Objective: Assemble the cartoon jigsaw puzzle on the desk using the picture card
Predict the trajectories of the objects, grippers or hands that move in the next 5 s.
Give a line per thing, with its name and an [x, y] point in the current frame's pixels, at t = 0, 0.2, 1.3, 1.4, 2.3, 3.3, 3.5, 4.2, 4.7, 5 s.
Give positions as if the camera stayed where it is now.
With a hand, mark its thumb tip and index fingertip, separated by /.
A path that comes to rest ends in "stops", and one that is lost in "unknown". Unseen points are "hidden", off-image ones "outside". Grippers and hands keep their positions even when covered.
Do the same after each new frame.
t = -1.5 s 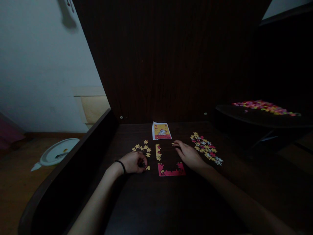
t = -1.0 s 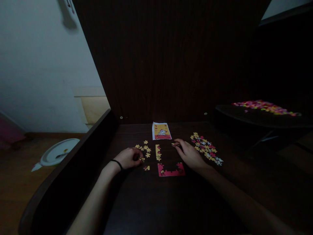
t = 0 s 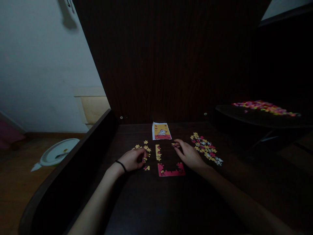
yellow puzzle piece with red mark: [144, 160] [145, 159] [161, 166] [162, 167] [175, 147] stops
left hand: [142, 163]/[145, 160] [143, 162]/[145, 159] [163, 166]/[161, 160] [163, 166]/[161, 160] [155, 154]/[155, 148] [155, 155]/[157, 153] [155, 154]/[156, 152] [151, 149]/[153, 150] stops
right hand: [176, 148]/[173, 142] [176, 148]/[173, 142] [164, 169]/[159, 167] [164, 169]/[159, 167] [177, 148]/[176, 148] [177, 145]/[174, 144] [177, 145]/[172, 145] [176, 147]/[173, 147] [176, 148]/[173, 146] [175, 148]/[171, 146]

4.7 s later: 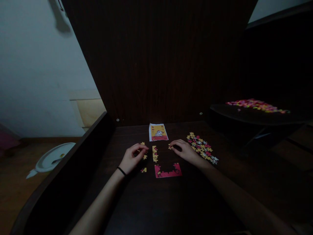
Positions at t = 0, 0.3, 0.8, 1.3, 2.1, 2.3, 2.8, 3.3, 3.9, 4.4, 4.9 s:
left hand: [146, 150]/[148, 151] [146, 150]/[148, 149] [146, 150]/[148, 150] [146, 149]/[148, 151] [139, 145]/[142, 146] [137, 148]/[138, 150] [126, 150]/[128, 150] [137, 154]/[139, 149] [135, 153]/[138, 154] [143, 155]/[145, 151] [145, 154]/[141, 153]
right hand: [173, 148]/[170, 147] [172, 149]/[168, 147] [171, 148]/[168, 146] [172, 147]/[169, 148] [172, 147]/[170, 146] [173, 147]/[170, 146] [175, 144]/[171, 140] stops

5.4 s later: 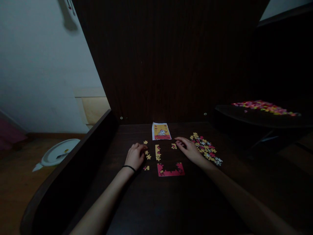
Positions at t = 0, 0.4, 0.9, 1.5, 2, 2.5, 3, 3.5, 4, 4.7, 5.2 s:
yellow puzzle edge piece: [146, 152] [146, 153] [146, 154] [152, 151] [161, 161] [161, 162] [161, 161] [162, 161] [161, 164] [162, 164] [166, 158]
left hand: [142, 153]/[147, 150] [146, 154]/[145, 153] [146, 157]/[145, 154] [153, 151]/[153, 149] [161, 162]/[159, 151] [162, 162]/[159, 154] [161, 161]/[160, 157] [161, 160]/[160, 160] [157, 157]/[158, 157] [153, 152]/[155, 153] [154, 160]/[156, 156]
right hand: [178, 144]/[174, 140] [178, 144]/[174, 140] [178, 144]/[174, 141] [173, 149]/[169, 145] [164, 165]/[160, 162] [164, 164]/[162, 162] [164, 165]/[161, 160] [164, 163]/[162, 160] [164, 163]/[161, 161] [162, 167]/[161, 163] [166, 158]/[167, 158]

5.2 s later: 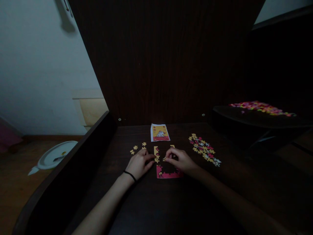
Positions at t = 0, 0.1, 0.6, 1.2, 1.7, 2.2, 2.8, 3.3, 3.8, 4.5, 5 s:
yellow puzzle edge piece: [164, 159] [165, 156] [167, 152] [167, 151] [173, 147] [174, 152] stops
right hand: [165, 160]/[166, 159] [166, 156]/[167, 156] [167, 153]/[169, 153] [168, 151]/[169, 148] [174, 145]/[173, 144] [175, 150]/[176, 151] [175, 149]/[175, 149] [177, 149]/[174, 150] [175, 149]/[172, 152] [174, 147]/[173, 147] [174, 153]/[171, 149]

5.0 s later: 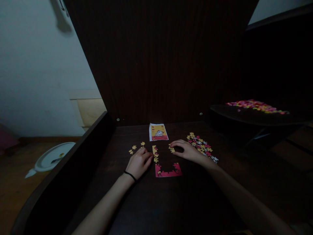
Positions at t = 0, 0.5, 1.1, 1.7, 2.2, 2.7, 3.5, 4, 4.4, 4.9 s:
left hand: [151, 157]/[153, 157] [151, 157]/[153, 157] [151, 157]/[153, 157] [151, 157]/[153, 157] [150, 156]/[152, 157] [148, 155]/[151, 156] [146, 152]/[148, 152] [127, 143]/[129, 140] stops

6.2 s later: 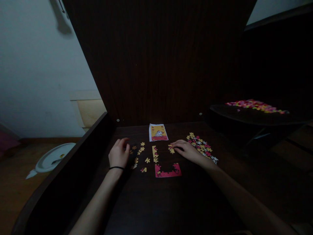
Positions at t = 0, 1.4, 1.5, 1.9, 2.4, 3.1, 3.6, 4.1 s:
left hand: [127, 144]/[129, 141] [140, 153]/[139, 153] [139, 153]/[139, 153] [138, 152]/[140, 151] [138, 154]/[140, 152] [138, 156]/[141, 153] [138, 156]/[139, 156] [140, 156]/[139, 157]

